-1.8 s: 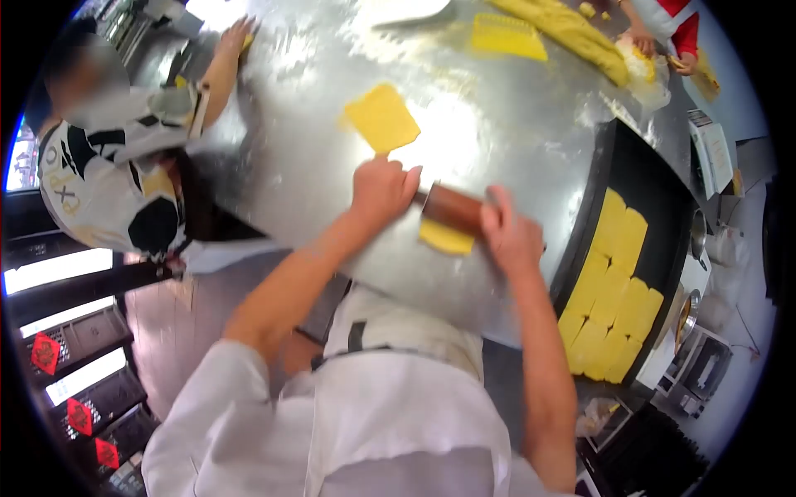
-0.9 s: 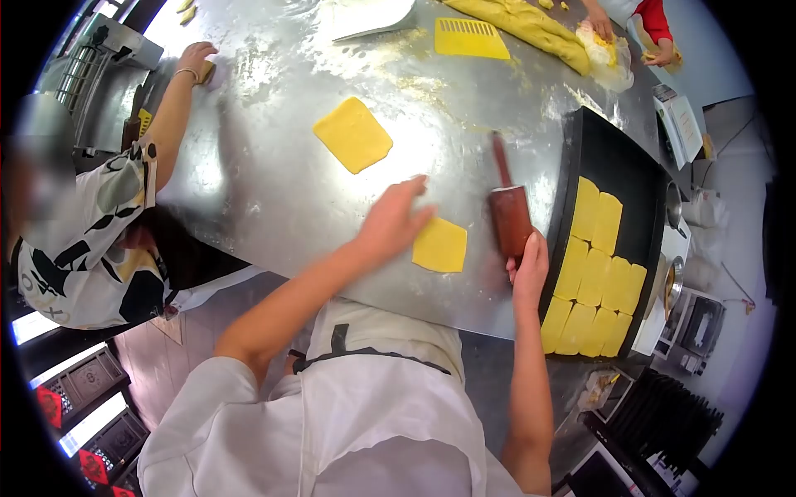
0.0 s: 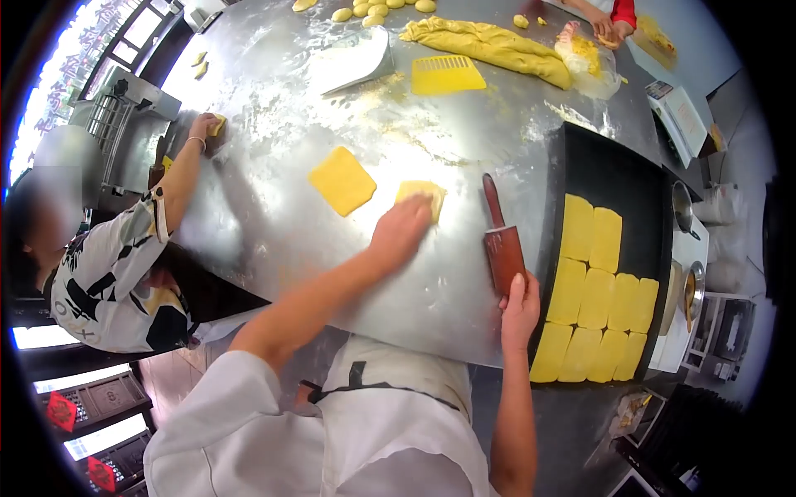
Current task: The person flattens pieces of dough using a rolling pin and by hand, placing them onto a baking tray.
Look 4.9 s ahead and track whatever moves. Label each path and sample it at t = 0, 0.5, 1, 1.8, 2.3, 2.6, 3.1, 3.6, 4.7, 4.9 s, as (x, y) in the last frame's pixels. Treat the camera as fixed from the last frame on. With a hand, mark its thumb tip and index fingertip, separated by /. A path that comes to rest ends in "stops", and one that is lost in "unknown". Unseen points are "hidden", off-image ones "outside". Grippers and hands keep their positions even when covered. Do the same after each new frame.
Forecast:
wooden rolling pin: (505, 260) (496, 261) (492, 261) (427, 292) (453, 281) (501, 309) (476, 325) (466, 303) (436, 296) (489, 276)
yellow dough sheet: (420, 201) (423, 279) (409, 282) (419, 279) (419, 279) (425, 293) stops
left hand: (420, 222)/(428, 204) (431, 284)/(440, 254) (455, 272)/(435, 235) (377, 274)/(367, 291) (399, 245)/(390, 247) (416, 291)/(410, 274) (423, 295)/(404, 257) (394, 285)/(384, 240) (400, 255)/(384, 268) (416, 235)/(410, 216)
right hand: (521, 275)/(516, 270) (513, 277)/(510, 270) (508, 273)/(508, 267) (437, 294)/(445, 259) (475, 275)/(489, 265) (494, 329)/(496, 321) (461, 348)/(489, 334) (460, 336)/(492, 307) (446, 302)/(481, 274) (514, 287)/(514, 279)

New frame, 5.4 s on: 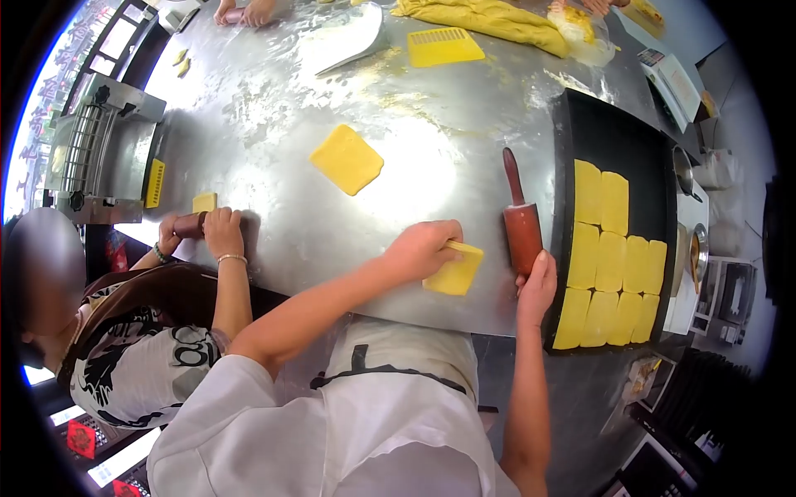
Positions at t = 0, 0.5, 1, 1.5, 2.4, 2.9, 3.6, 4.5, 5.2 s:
wooden rolling pin: (524, 237) (520, 235) (514, 232) (443, 260) (461, 264) (530, 225) (527, 252) (526, 239) (466, 257)
yellow dough sheet: (454, 267) (453, 243) (443, 237) (445, 220) (445, 220) (456, 240) (464, 247) (465, 251) (465, 237)
left hand: (455, 259)/(455, 244) (453, 244)/(455, 216) (487, 251)/(478, 198) (386, 231)/(382, 228) (409, 247)/(398, 266) (455, 222)/(450, 201) (430, 259)/(419, 220) (485, 251)/(470, 204) (425, 228)/(408, 242)
right hand: (545, 253)/(533, 251) (542, 249)/(531, 247) (508, 261)/(539, 236) (467, 273)/(476, 227) (462, 283)/(479, 222) (534, 241)/(540, 238) (520, 274)/(527, 264) (516, 264)/(547, 243) (476, 263)/(494, 228)

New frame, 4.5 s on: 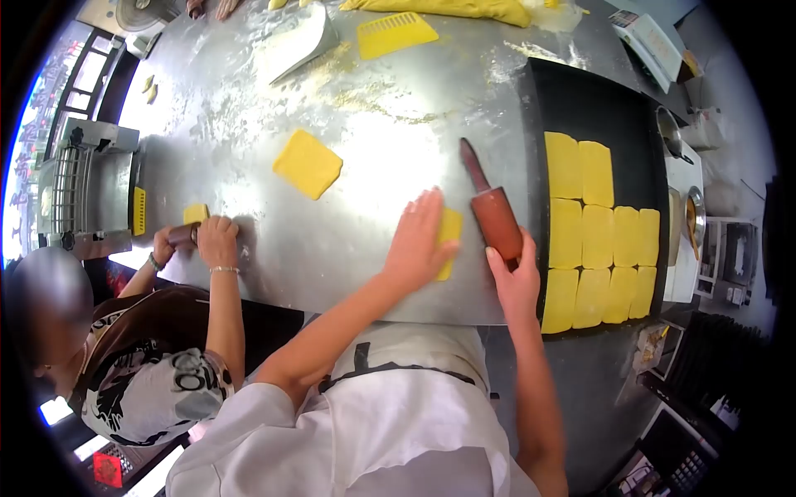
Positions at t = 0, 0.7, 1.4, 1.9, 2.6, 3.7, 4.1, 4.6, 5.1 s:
wooden rolling pin: (496, 224) (434, 251) (456, 228) (519, 215) (512, 214) (509, 213) (510, 210) (502, 211) (502, 211)
left hand: (454, 241)/(432, 194) (389, 224)/(375, 240) (392, 196)/(387, 188) (470, 279)/(454, 215) (423, 283)/(440, 217) (440, 284)/(448, 232) (471, 282)/(469, 227) (468, 280)/(454, 220) (433, 224)/(434, 184)
right hand: (489, 251)/(521, 225) (445, 255)/(461, 216) (481, 224)/(496, 217) (513, 233)/(523, 230) (514, 235)/(519, 227) (510, 236)/(516, 228) (509, 232)/(517, 225) (510, 257)/(546, 229) (433, 221)/(446, 189)

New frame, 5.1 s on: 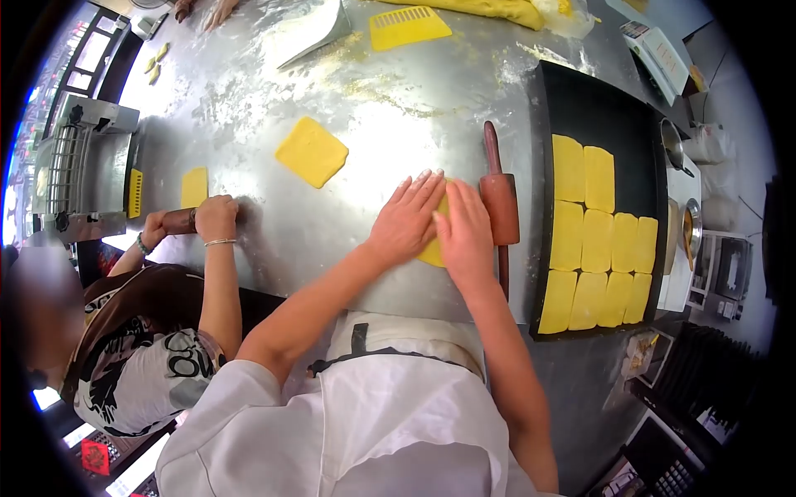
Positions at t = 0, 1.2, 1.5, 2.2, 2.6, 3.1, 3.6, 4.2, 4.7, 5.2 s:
yellow dough sheet: (432, 221) (432, 221) (432, 221) (432, 221) (438, 225) (509, 254) (601, 242) (631, 185) (625, 188) (624, 187)
left hand: (438, 219)/(441, 179) (389, 241)/(392, 232) (376, 240)/(381, 232) (398, 201)/(400, 179) (449, 200)/(450, 186) (505, 278)/(516, 260) (595, 192)/(583, 192) (637, 163)/(634, 158) (633, 169)/(629, 162) (627, 161)/(631, 155)
right hand: (439, 215)/(454, 185) (398, 211)/(410, 173) (401, 195)/(429, 154) (477, 231)/(479, 215) (482, 273)/(480, 260) (538, 260)/(499, 245) (633, 246)/(619, 224) (638, 201)/(635, 206) (632, 204)/(634, 212) (634, 215)/(639, 212)

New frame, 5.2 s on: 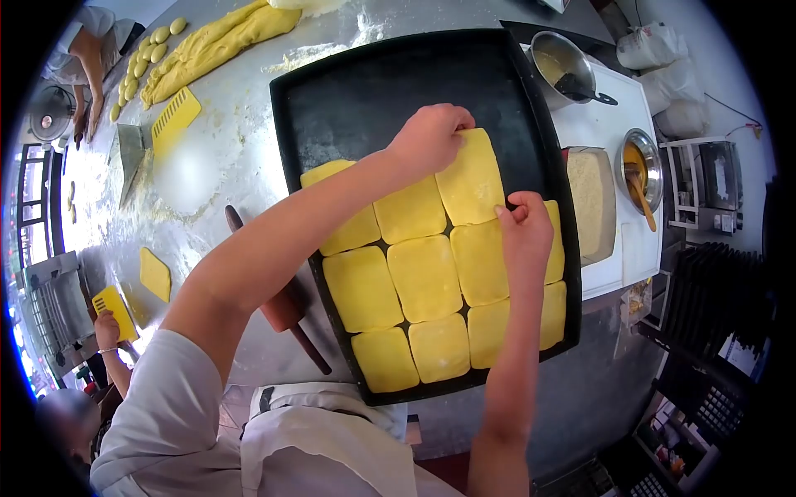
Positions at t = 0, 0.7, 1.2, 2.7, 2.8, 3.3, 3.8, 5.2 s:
wooden rolling pin: (277, 296) (277, 296) (277, 296) (277, 296) (277, 296) (282, 297) (286, 322) (226, 293)
yellow dough sheet: (154, 273) (154, 273) (154, 273) (154, 273) (154, 273) (152, 282) (231, 315) (231, 315)
left hand: (457, 138)/(467, 123) (446, 249)/(460, 210) (430, 148)/(439, 136) (156, 297)/(144, 288) (146, 280)/(132, 272) (141, 282)/(138, 275) (196, 331)/(183, 306) (190, 282)/(192, 295)
right hand: (501, 210)/(511, 202) (496, 213)/(508, 208) (463, 172)/(474, 138) (389, 205)/(394, 181) (307, 277)/(315, 239) (272, 327)/(292, 293) (270, 349)/(293, 330) (222, 293)/(233, 256)

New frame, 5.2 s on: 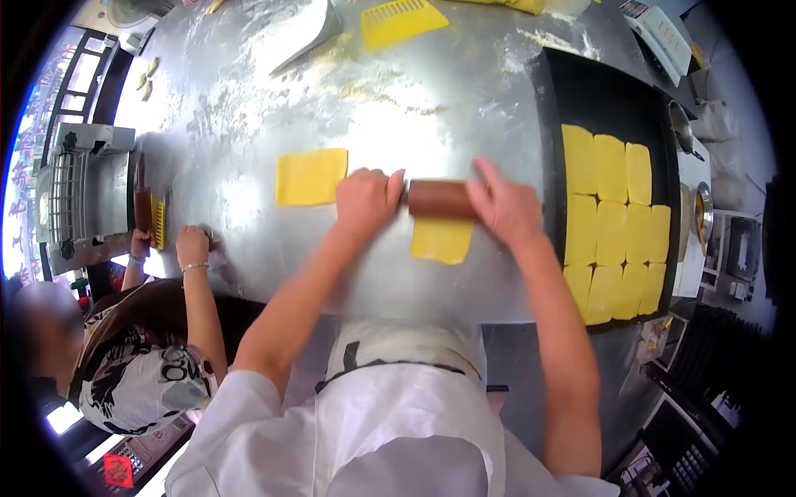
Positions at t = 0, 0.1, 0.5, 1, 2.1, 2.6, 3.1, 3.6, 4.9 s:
wooden rolling pin: (443, 200) (444, 201) (473, 207) (530, 195) (500, 207) stops
yellow dough sheet: (443, 226) (443, 226) (443, 226) (448, 229) (654, 227) (668, 178) stops
left hand: (397, 174)/(381, 193) (398, 174)/(382, 194) (397, 164)/(389, 172) (453, 211)/(446, 197) (656, 196)/(647, 201) (671, 160)/(666, 155) (665, 163)/(658, 157) (662, 158)/(658, 151) (648, 221)/(658, 197)
right hand: (462, 195)/(481, 163) (459, 202)/(478, 164) (507, 201)/(516, 189) (548, 213)/(537, 213) (674, 231)/(662, 213) (668, 194)/(666, 201) (666, 202)/(665, 207) (652, 212)/(668, 204) (657, 202)/(673, 194)

